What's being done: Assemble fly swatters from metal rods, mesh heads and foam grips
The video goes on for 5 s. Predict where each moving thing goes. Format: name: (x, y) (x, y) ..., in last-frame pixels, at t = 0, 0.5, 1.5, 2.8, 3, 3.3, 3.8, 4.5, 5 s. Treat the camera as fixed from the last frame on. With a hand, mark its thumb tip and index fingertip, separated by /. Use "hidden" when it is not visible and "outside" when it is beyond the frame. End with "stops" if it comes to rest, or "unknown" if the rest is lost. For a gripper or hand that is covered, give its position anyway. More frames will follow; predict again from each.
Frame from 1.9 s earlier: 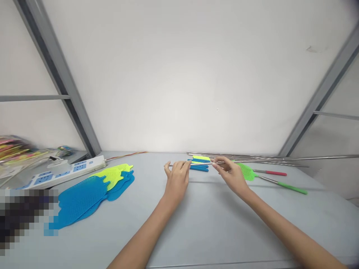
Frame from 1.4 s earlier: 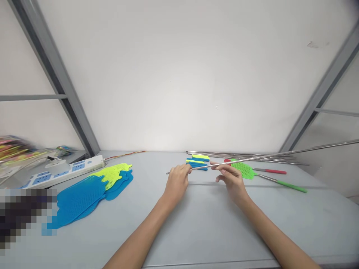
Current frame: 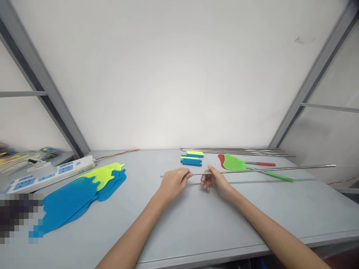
long metal rod: (248, 170) (256, 169) (256, 174) (254, 177) (254, 177) (254, 178) (254, 176) (253, 180) (253, 176)
left hand: (191, 173)/(189, 180) (195, 178)/(194, 185) (196, 179)/(197, 187) (196, 180)/(202, 175) (196, 181)/(202, 176) (196, 180)/(201, 178) (196, 181)/(198, 187) stops
right hand: (210, 166)/(205, 180) (207, 170)/(207, 185) (204, 173)/(203, 187) (202, 175)/(203, 190) (202, 176)/(203, 190) (202, 175)/(203, 190) (204, 175)/(201, 192) (203, 177)/(196, 196) (203, 174)/(198, 193)

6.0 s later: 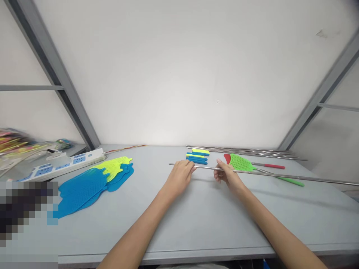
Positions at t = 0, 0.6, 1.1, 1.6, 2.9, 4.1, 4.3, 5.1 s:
long metal rod: (266, 174) (267, 169) (267, 171) (268, 170) (268, 167) (255, 168) (250, 171) (243, 179)
left hand: (195, 168)/(195, 172) (187, 161)/(189, 161) (184, 159)/(184, 159) (184, 158)/(183, 159) (184, 159)/(181, 168) (193, 168)/(188, 176) (191, 166)/(185, 175) (192, 165)/(184, 175)
right hand: (220, 161)/(216, 173) (228, 158)/(226, 169) (229, 157)/(227, 166) (229, 157)/(227, 165) (237, 155)/(236, 166) (247, 158)/(247, 170) (247, 160)/(247, 173) (246, 166)/(244, 182)

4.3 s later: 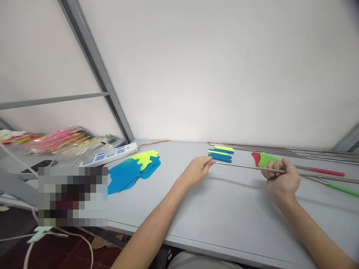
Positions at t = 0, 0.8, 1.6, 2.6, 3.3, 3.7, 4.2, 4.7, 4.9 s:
long metal rod: (289, 173) (278, 181) (282, 179) (283, 178) (290, 180) (293, 185) stops
left hand: (215, 161)/(208, 169) (216, 160)/(207, 170) (214, 158)/(208, 169) (215, 159)/(208, 170) (220, 165)/(211, 174) (224, 168)/(215, 177) (227, 171)/(218, 181) (228, 173)/(219, 182) (229, 173)/(219, 183)
right hand: (285, 159)/(284, 174) (283, 167)/(280, 184) (276, 163)/(273, 179) (274, 163)/(273, 179) (284, 164)/(281, 181) (286, 168)/(281, 185) (282, 169)/(280, 185) (281, 169)/(277, 185) (281, 169)/(277, 185)

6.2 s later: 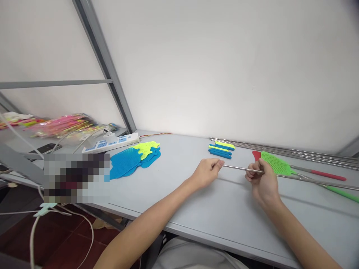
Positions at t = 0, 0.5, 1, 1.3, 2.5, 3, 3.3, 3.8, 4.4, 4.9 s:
long metal rod: (287, 177) (289, 176) (295, 177) (296, 173) (299, 174) (298, 175) (298, 175) (297, 173) (298, 173) (297, 176)
left hand: (224, 162)/(215, 171) (220, 161)/(213, 170) (223, 170)/(214, 178) (226, 178)/(218, 186) (228, 182)/(221, 188) stops
right hand: (262, 159)/(261, 171) (273, 165)/(280, 170) (276, 167)/(283, 171) (276, 167)/(284, 170) (275, 166)/(280, 172) (272, 167)/(278, 173) (272, 167)/(277, 172) (270, 167)/(278, 171) (270, 167)/(278, 171) (270, 168)/(275, 173)

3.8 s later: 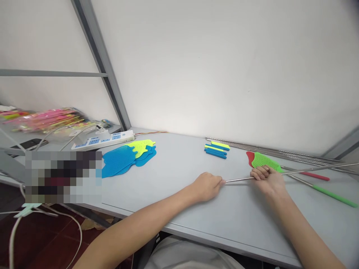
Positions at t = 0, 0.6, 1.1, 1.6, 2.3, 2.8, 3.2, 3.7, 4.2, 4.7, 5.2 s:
left hand: (225, 182)/(217, 188) (226, 183)/(217, 188) (224, 182)/(216, 188) (224, 182)/(216, 188) (224, 182)/(216, 187) (225, 183)/(219, 187) (232, 188)/(225, 189) (227, 183)/(222, 187) (225, 184)/(220, 188) stops
right hand: (262, 167)/(270, 172) (263, 167)/(270, 171) (263, 168)/(267, 173) (260, 168)/(264, 173) (257, 169)/(260, 174) (255, 169)/(258, 174) (250, 169)/(256, 173) (267, 165)/(273, 168) (275, 167)/(282, 170) (275, 167)/(281, 172) (274, 167)/(279, 173)

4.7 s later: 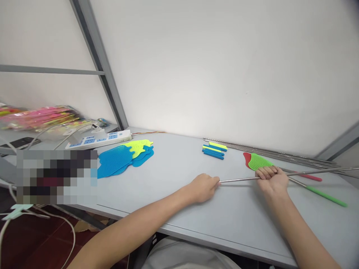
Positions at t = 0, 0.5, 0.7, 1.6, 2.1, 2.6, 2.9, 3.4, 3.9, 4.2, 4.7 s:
left hand: (220, 184)/(214, 188) (220, 184)/(214, 188) (220, 184)/(214, 188) (220, 185)/(219, 182) (221, 186)/(220, 183) (226, 187)/(221, 187) (224, 181)/(216, 185) (220, 176)/(212, 183) (220, 176)/(215, 184) (218, 173)/(212, 181) (217, 171)/(210, 178)

